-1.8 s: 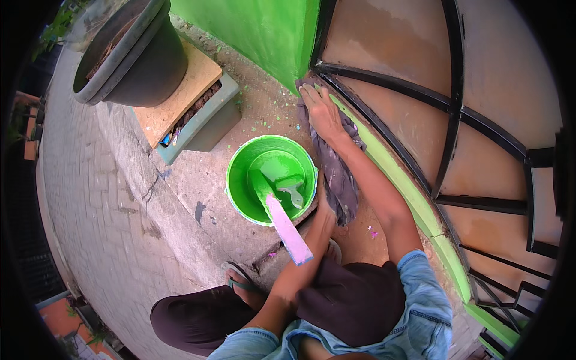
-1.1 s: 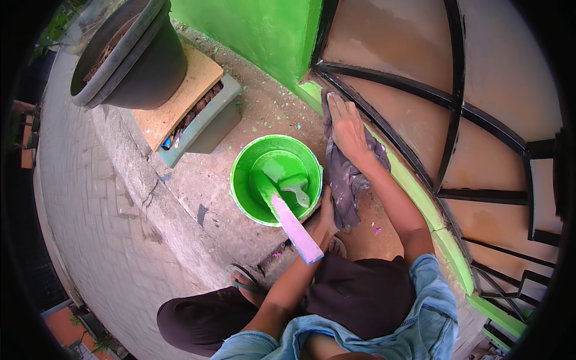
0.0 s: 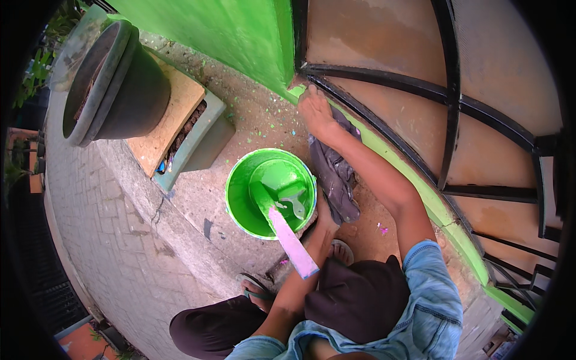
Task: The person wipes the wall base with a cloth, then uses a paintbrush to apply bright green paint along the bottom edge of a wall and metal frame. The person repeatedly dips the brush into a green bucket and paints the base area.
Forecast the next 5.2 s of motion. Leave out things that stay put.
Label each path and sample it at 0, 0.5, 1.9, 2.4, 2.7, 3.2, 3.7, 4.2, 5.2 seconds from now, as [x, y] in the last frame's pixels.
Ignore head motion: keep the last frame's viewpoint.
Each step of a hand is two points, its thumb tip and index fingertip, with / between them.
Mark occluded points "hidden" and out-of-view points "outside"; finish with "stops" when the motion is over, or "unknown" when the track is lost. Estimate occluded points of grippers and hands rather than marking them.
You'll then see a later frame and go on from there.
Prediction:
grey-purple cloth rag: [335, 171] [335, 172] [371, 202] [385, 217] [373, 207] [364, 183] [374, 176] [339, 156] [316, 160]
left hand: [315, 181]/[332, 175] [317, 183]/[334, 177] [355, 203]/[358, 206] [363, 201]/[376, 206] [353, 190]/[373, 191] [342, 182]/[358, 180] [354, 192]/[367, 193] [328, 178]/[341, 176] [309, 171]/[318, 166]
right hand: [309, 111]/[307, 99] [310, 117]/[309, 109] [386, 179]/[378, 185] [406, 188]/[407, 169] [391, 205]/[404, 176] [368, 158]/[374, 141] [380, 160]/[393, 143] [349, 141]/[349, 118] [303, 113]/[297, 97]

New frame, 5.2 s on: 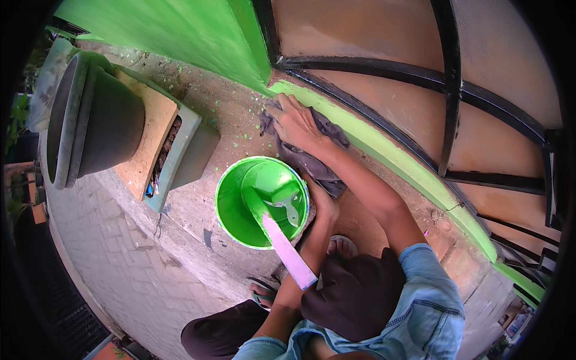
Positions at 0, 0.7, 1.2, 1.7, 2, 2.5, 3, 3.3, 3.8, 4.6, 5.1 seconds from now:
grey-purple cloth rag: [306, 157] [318, 153] [312, 147] [317, 147] [311, 143] [305, 153] [318, 149] [326, 154] [326, 146] [341, 159] [361, 184]
left hand: [301, 169]/[310, 161] [306, 170]/[316, 161] [300, 159]/[313, 148] [302, 160]/[314, 151] [298, 160]/[310, 151] [299, 163]/[311, 154] [306, 162]/[317, 153] [304, 165]/[314, 156] [306, 161]/[321, 151] [311, 167]/[326, 158] [322, 172]/[341, 164]
right hand: [287, 110]/[278, 94] [303, 108]/[296, 92] [294, 104]/[282, 87] [295, 97]/[293, 91] [282, 95]/[282, 88] [282, 109]/[280, 104] [293, 99]/[290, 84] [319, 113]/[320, 109] [304, 98]/[299, 86] [341, 128]/[338, 115] [379, 176]/[382, 148]

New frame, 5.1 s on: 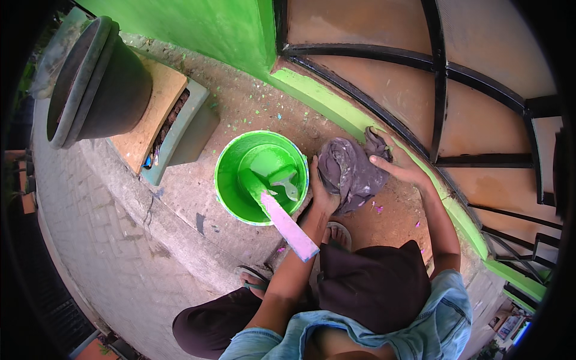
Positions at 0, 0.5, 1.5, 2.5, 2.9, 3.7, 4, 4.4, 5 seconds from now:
grey-purple cloth rag: [352, 169] [340, 162] [313, 142] [301, 255] [196, 270] [202, 291] [199, 292] [199, 286] [201, 284]
paintbrush with pale handle: [285, 181] [285, 181] [285, 181] [285, 181] [274, 175] [274, 165] [276, 158] [297, 155] [282, 161]
left hand: [314, 158]/[333, 151] [316, 157]/[329, 149] [295, 156]/[305, 147] [307, 244]/[309, 240] [208, 294]/[183, 267] [212, 313]/[187, 286] [211, 316]/[185, 288] [210, 311]/[184, 281] [205, 315]/[177, 266]
right hand: [370, 159]/[372, 136] [353, 136]/[351, 119] [300, 106]/[291, 95] [292, 192]/[292, 177] [292, 190]/[286, 177] [274, 179]/[272, 170] [279, 167]/[274, 156] [290, 174]/[290, 158] [274, 183]/[271, 160]

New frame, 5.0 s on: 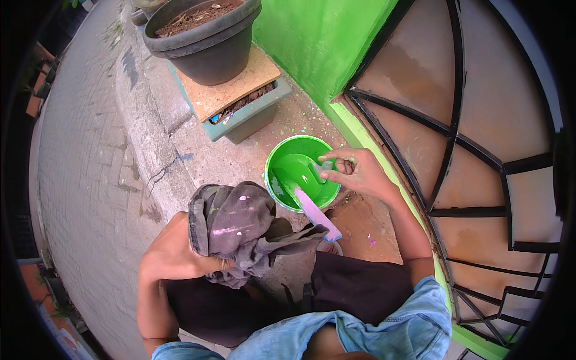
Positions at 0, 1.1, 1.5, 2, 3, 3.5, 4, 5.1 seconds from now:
grey-purple cloth rag: [241, 229] [388, 185] [396, 155] [394, 156] [393, 156] [392, 156] [391, 156] [395, 154]
left hand: [228, 262]/[224, 205] [376, 180]/[389, 181] [403, 185]/[402, 192] [406, 192]/[403, 205] [402, 189]/[398, 203] [402, 189]/[398, 202] [400, 190]/[396, 204] [402, 192]/[399, 207]
right hand: [324, 175]/[323, 160] [381, 162]/[386, 140] [379, 92]/[371, 71] [389, 82]/[377, 60] [375, 80]/[374, 79] [371, 81]/[372, 81] [370, 83]/[369, 83] [375, 78]/[373, 77]

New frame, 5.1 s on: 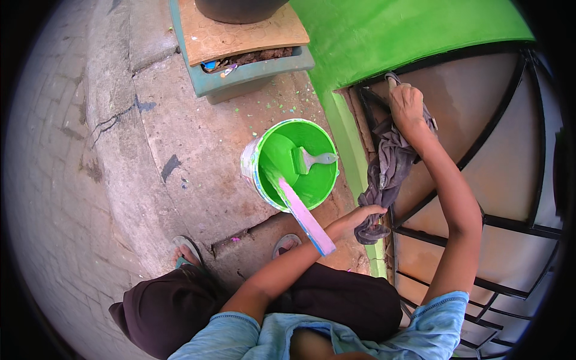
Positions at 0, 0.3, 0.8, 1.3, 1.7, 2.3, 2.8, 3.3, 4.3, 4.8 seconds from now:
grey-purple cloth rag: [389, 169] [381, 169] [394, 169] [372, 197] [390, 227] [138, 30] hidden [175, 25] [195, 33] [208, 37]
paintbrush with pale handle: [310, 160] [310, 160] [310, 160] [310, 160] [310, 160] [310, 160] [310, 160] [310, 160] [310, 160] [294, 157]
left hand: [385, 208]/[377, 221] [383, 208]/[375, 221] [386, 211]/[379, 222] [367, 221]/[373, 219] [393, 247]/[390, 226] unknown
right hand: [393, 90]/[391, 87] [375, 96]/[375, 93] [412, 90]/[408, 77] [386, 193]/[383, 198] [389, 254]/[393, 252] [409, 225]/[388, 221] [362, 196]/[360, 191] [378, 192]/[374, 173] [328, 169]/[329, 154] [298, 163]/[296, 162]

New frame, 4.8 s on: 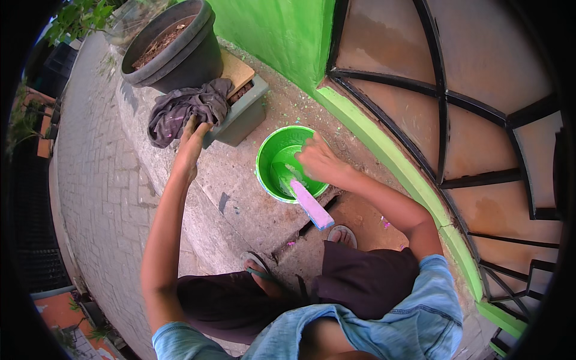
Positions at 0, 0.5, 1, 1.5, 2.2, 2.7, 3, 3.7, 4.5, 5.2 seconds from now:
paintbrush with pale handle: [304, 157] [305, 155] [321, 146] [311, 154] [316, 156] [332, 155] [321, 149] [330, 146] [343, 151] [345, 151]
pink stirring stick: [307, 200] [307, 200] [307, 200] [307, 200] [307, 200] [303, 190] [273, 178] [265, 165] [275, 165] [283, 188]
left hand: [210, 125]/[192, 116] [197, 140]/[194, 129] [200, 118]/[196, 110] [194, 128]/[191, 119] [238, 159]/[233, 147] [328, 240]/[342, 228] [290, 209]/[295, 195] [250, 190]/[251, 166] [266, 175]/[267, 157] [275, 199]/[283, 182]
right hand: [309, 161]/[308, 161] [310, 154]/[310, 145] [325, 137]/[330, 131] [293, 156]/[297, 134] [325, 153]/[321, 149] [338, 159]/[332, 150] [330, 153]/[325, 147] [335, 127]/[338, 132] [368, 127]/[358, 139] [371, 127]/[361, 138]

